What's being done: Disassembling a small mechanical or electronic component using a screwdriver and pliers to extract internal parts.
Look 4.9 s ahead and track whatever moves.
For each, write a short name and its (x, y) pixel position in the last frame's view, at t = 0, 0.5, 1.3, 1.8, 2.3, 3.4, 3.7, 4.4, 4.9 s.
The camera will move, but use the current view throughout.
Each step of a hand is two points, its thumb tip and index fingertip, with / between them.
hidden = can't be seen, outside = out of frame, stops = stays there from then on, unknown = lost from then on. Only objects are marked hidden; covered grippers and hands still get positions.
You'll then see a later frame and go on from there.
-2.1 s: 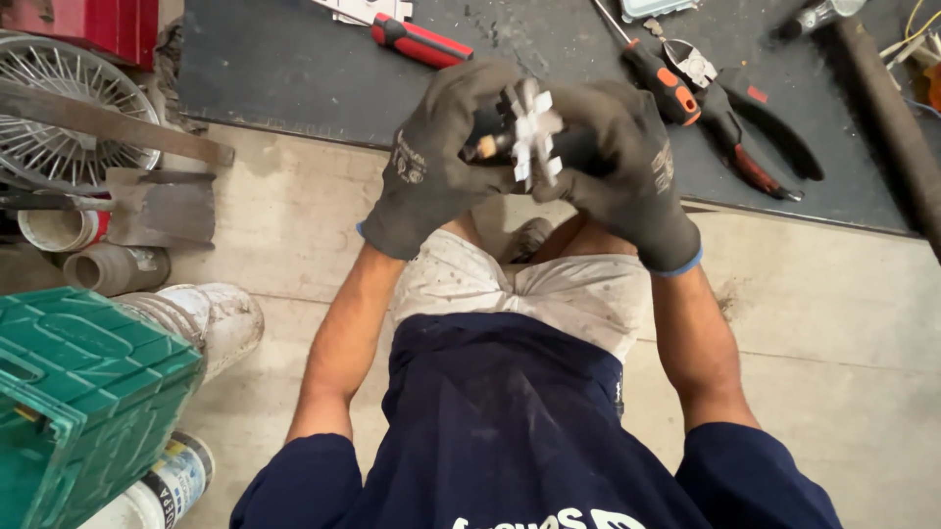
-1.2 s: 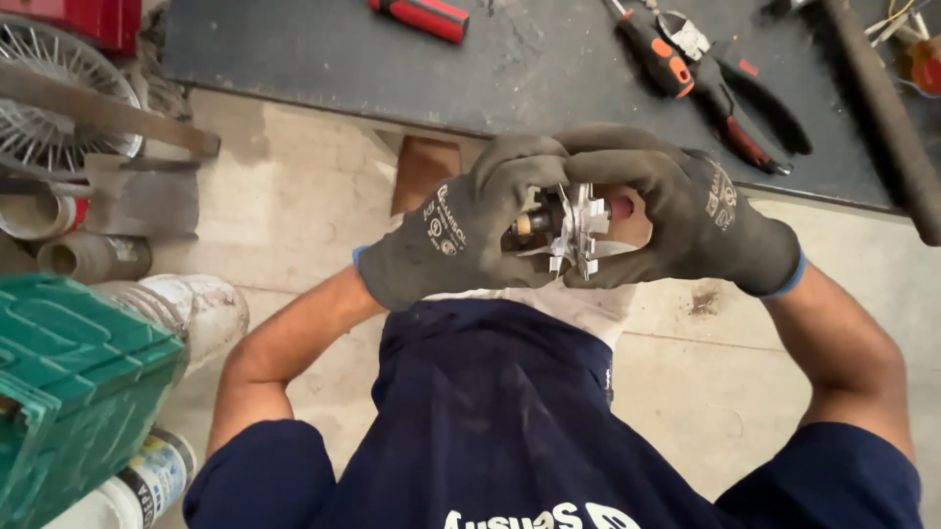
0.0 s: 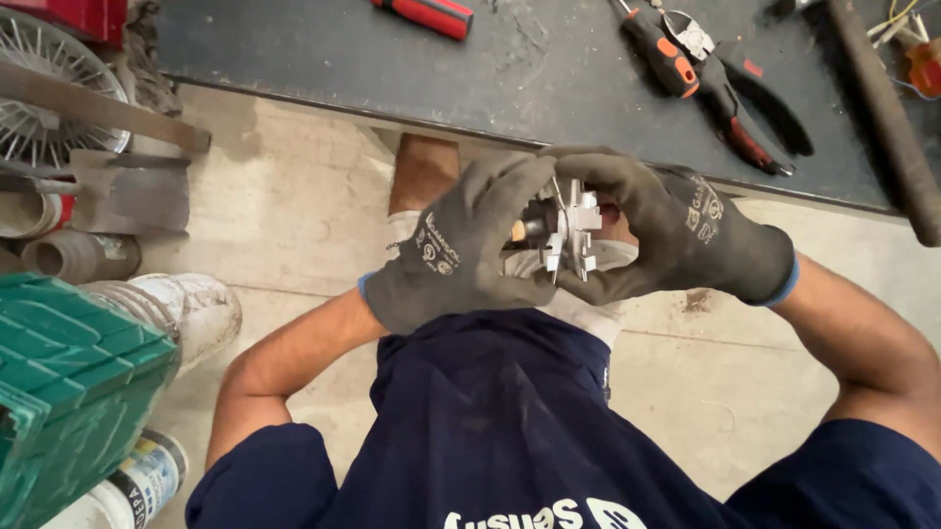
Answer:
metal magnetron core with fins and pink cap: (569, 225) (564, 233) (563, 255) (571, 264) (577, 238) (576, 241) (572, 252) (575, 302) (591, 266)
left hand: (545, 280)/(546, 164) (540, 291)/(551, 175) (565, 317)/(556, 205) (562, 314)/(550, 221) (567, 301)/(557, 189) (551, 309)/(538, 174) (561, 301)/(584, 194) (568, 321)/(574, 271) (547, 348)/(552, 196)
right hand: (577, 285)/(563, 169) (570, 295)/(561, 182) (569, 319)/(564, 219) (578, 325)/(574, 226) (578, 319)/(572, 191) (610, 271)/(575, 195) (605, 249)/(561, 241) (579, 341)/(554, 270) (591, 325)/(578, 215)

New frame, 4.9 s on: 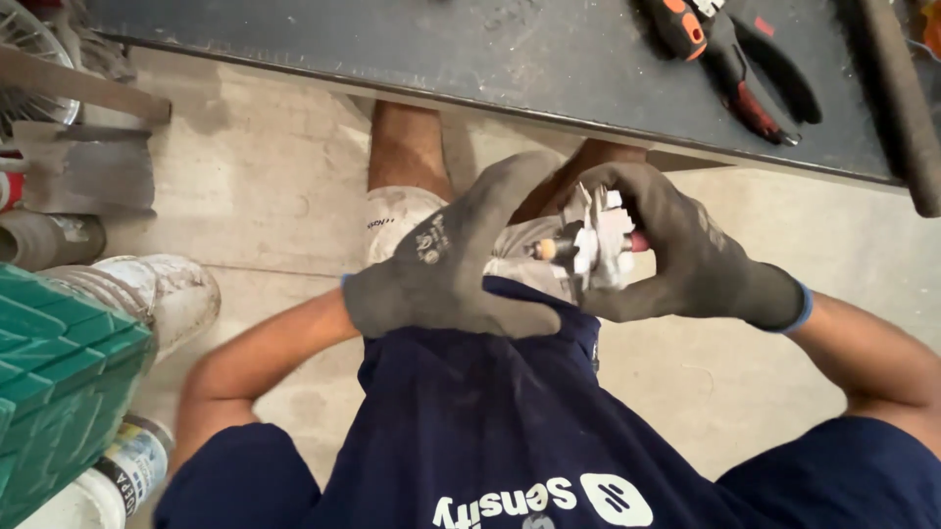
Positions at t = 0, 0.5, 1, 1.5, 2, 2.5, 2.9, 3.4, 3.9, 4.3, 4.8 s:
metal magnetron core with fins and pink cap: (591, 242) (577, 253) (572, 284) (572, 267) (578, 273) (575, 297) (575, 300) (414, 141) (414, 63) (438, 33) (447, 43)
long red-handled screwdriver: hidden hidden hidden hidden hidden hidden hidden hidden outside (618, 163) (569, 168)
left hand: (546, 328)/(554, 168) (571, 314)/(561, 205) (580, 337)/(549, 235) (575, 321)/(559, 222) (581, 324)/(563, 225) (584, 363)/(553, 253) (574, 360)/(552, 250) (472, 185)/(370, 115) (467, 109)/(368, 32) (480, 63)/outside (494, 87)/(415, 23)
right hand: (589, 304)/(579, 189) (583, 318)/(579, 199) (584, 349)/(580, 235) (588, 328)/(580, 219) (592, 327)/(584, 226) (583, 354)/(588, 250) (583, 351)/(583, 248) (497, 80)/outside outside (604, 215)/(633, 144) (566, 235)/(575, 189)

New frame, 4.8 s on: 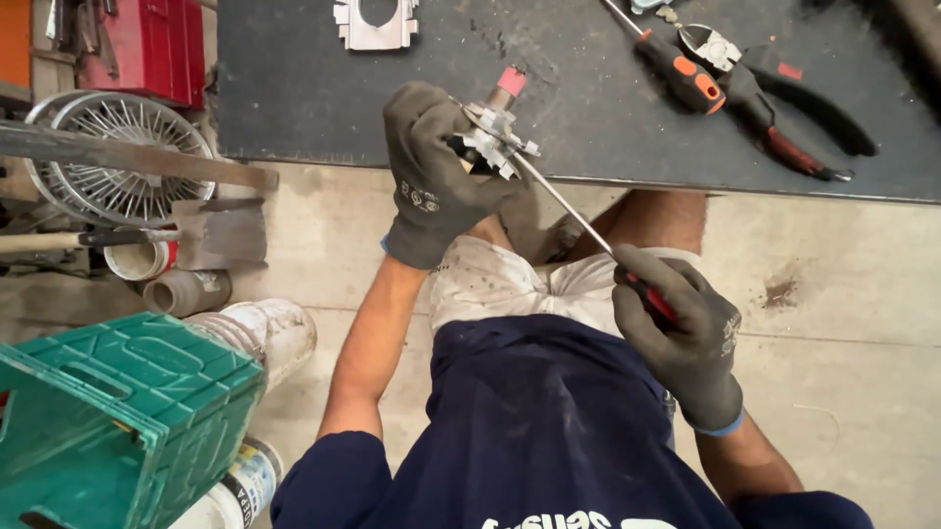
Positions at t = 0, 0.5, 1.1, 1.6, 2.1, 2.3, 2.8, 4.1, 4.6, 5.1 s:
metal magnetron core with fins and pink cap: (490, 132) (489, 135) (487, 131) (485, 133) (478, 133) (491, 131) (516, 134) (509, 135) (521, 141) (514, 143)
long red-handled screwdriver: (603, 245) (612, 214) (637, 177) (648, 155) (637, 172) (624, 207) (658, 196) (569, 247) (634, 197) (645, 146)
left hand: (537, 161)/(459, 123) (520, 153)/(463, 127) (517, 148)/(464, 123) (513, 145)/(464, 123) (514, 141)/(450, 125) (524, 146)/(466, 130) (526, 144)/(517, 141) (541, 149)/(496, 123) (532, 151)/(516, 148) (524, 154)/(505, 148)
right hand: (619, 292)/(624, 250) (641, 256)/(639, 220) (685, 209)/(676, 187) (700, 193)/(706, 166) (678, 202)/(660, 159) (659, 243)/(653, 205) (714, 243)/(682, 197) (585, 320)/(589, 259) (709, 245)/(678, 190) (740, 198)/(687, 164)

